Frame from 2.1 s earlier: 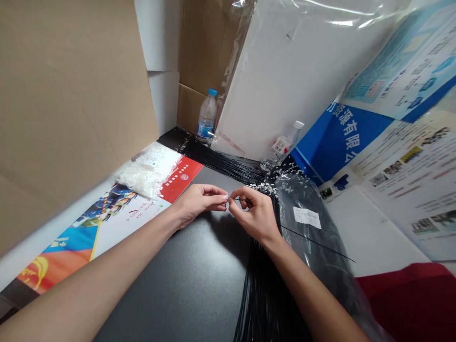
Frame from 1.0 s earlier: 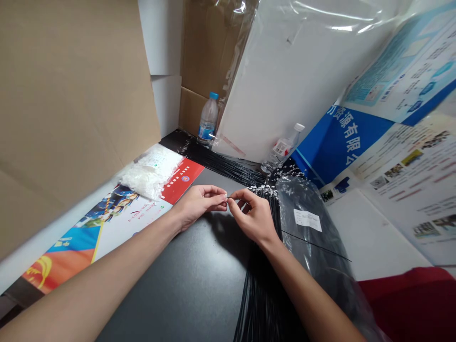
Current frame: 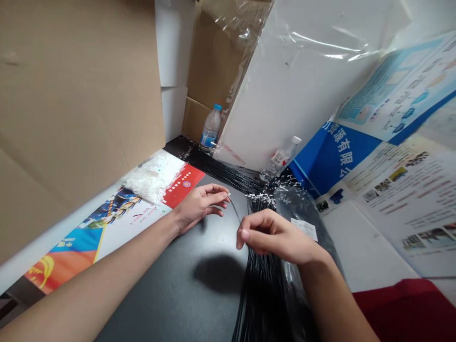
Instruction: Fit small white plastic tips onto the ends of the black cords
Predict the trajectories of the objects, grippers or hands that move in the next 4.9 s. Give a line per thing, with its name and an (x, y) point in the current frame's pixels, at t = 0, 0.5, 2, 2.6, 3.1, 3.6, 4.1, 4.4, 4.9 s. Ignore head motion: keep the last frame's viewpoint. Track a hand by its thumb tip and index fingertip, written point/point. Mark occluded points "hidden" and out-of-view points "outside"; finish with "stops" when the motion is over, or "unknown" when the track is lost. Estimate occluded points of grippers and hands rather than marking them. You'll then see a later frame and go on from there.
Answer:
thin black cord: (239, 220) (238, 274) hidden hidden hidden hidden hidden hidden hidden
thin black cord: hidden hidden hidden hidden (225, 164) (225, 160) (233, 196) (230, 196) (228, 197)
left hand: (230, 194)/(228, 193) (227, 213)/(228, 215) (155, 194)/(166, 199) (189, 188)/(193, 190) (200, 188)/(204, 191) (218, 188)/(216, 190) (219, 190)/(222, 190) (223, 195)/(225, 191) (226, 201)/(229, 197)
right hand: (240, 233)/(241, 250) (266, 214)/(270, 229) (190, 159)/(189, 160) (194, 160)/(194, 162) (199, 145)/(194, 142) (228, 159)/(231, 166) (236, 199)/(231, 201) (237, 198)/(229, 198) (230, 202)/(226, 201)

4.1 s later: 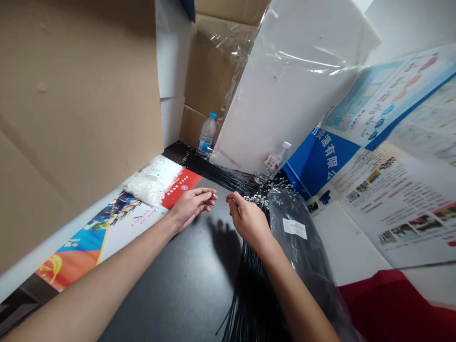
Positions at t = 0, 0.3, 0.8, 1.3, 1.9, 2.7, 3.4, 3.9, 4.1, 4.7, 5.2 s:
thin black cord: (227, 198) (224, 198) (222, 199) (221, 201) (221, 204) (221, 205) stops
small white plastic tip: (215, 196) (216, 197) (219, 200) (219, 201) (219, 205) (219, 206) stops
left hand: (213, 193)/(216, 193) (217, 197)/(218, 193) (220, 202)/(223, 199) (218, 202)/(220, 198) (220, 205)/(222, 202) (221, 207)/(220, 205) stops
right hand: (229, 201)/(225, 202) (230, 200)/(222, 200) (224, 204)/(220, 203) (224, 205)/(220, 206) (222, 206)/(221, 210) (220, 208)/(219, 214) (219, 208)/(220, 216) stops

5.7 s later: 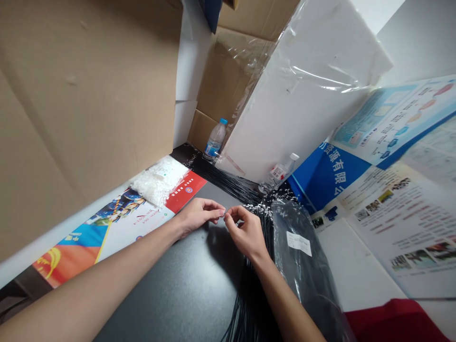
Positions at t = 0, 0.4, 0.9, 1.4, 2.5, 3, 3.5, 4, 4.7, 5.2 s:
thin black cord: (227, 213) (225, 214) (226, 225) (239, 286) hidden hidden (230, 293) stops
thin black cord: hidden hidden hidden hidden hidden hidden (228, 98) (247, 214) (294, 287) (291, 289)
left hand: (227, 213)/(226, 213) (225, 214)/(225, 214) (229, 208)/(227, 207) (220, 215)/(222, 216) (162, 190)/(171, 193) (166, 197)/(169, 201) (175, 193)/(171, 201) (232, 210)/(226, 211) (226, 211)/(225, 208) (235, 216)/(230, 214)
right hand: (226, 214)/(225, 220) (224, 215)/(222, 220) (218, 233)/(225, 251) (262, 217)/(266, 232) (197, 166)/(197, 168) (199, 169)/(196, 168) (235, 102)/(225, 101) (239, 213)/(234, 216) (228, 215)/(227, 218) (228, 213)/(226, 213)

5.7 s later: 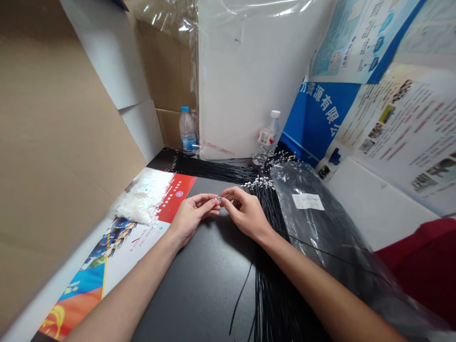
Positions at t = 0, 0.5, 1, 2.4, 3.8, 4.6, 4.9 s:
thin black cord: (305, 243) (304, 242) (304, 236) (295, 223) (295, 223) (224, 208) (250, 227)
small white plastic tip: (219, 200) (219, 203) (219, 205) (222, 206) (225, 208) (215, 195) (237, 183)
left hand: (220, 200)/(218, 198) (222, 201)/(218, 200) (222, 203)/(220, 203) (225, 204)/(222, 203) (230, 205)/(226, 209) (218, 193)/(214, 197) (227, 206)/(227, 205)
right hand: (223, 200)/(220, 198) (223, 203)/(220, 206) (222, 205)/(221, 208) (224, 208)/(222, 208) (228, 208)/(230, 214) (228, 215)/(228, 221) (235, 193)/(243, 201)

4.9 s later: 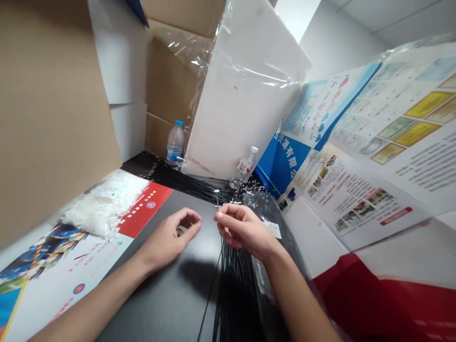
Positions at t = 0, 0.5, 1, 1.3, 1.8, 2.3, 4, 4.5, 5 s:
thin black cord: (222, 249) (227, 267) hidden hidden hidden hidden hidden hidden hidden
thin black cord: hidden hidden hidden hidden hidden hidden (230, 208) (224, 221) (225, 216)
left hand: (203, 225)/(202, 224) (214, 292)/(218, 291) (203, 257)/(209, 260) (202, 254)/(202, 252) (195, 244)/(196, 243) (193, 236)/(200, 236) (119, 215)/(130, 212) unknown
right hand: (214, 214)/(218, 222) (233, 214)/(235, 223) (197, 205)/(199, 204) (161, 182)/(161, 178) (159, 178)/(160, 179) (170, 180)/(169, 179) (246, 216)/(234, 213) (229, 226)/(232, 238) (233, 222)/(219, 225)

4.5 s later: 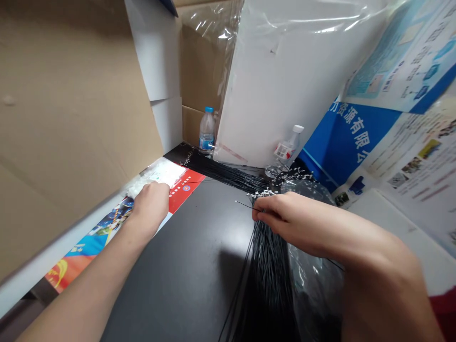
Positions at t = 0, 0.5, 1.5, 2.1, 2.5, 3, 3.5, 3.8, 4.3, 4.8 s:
thin black cord: (253, 208) (254, 203) (244, 197) (257, 174) (252, 178) (237, 195) (232, 191) (227, 192) stops
small white plastic tip: hidden hidden hidden (218, 201) (222, 201) (223, 198) (222, 196) (220, 195) stops
right hand: (258, 214)/(261, 227) (264, 210)/(247, 212) (245, 200)/(255, 217) (264, 182)/(261, 183) (256, 185)/(254, 189) (238, 196)/(238, 208) (240, 193)/(224, 193) (234, 190)/(229, 201) (234, 192)/(232, 206) (235, 191)/(232, 202)

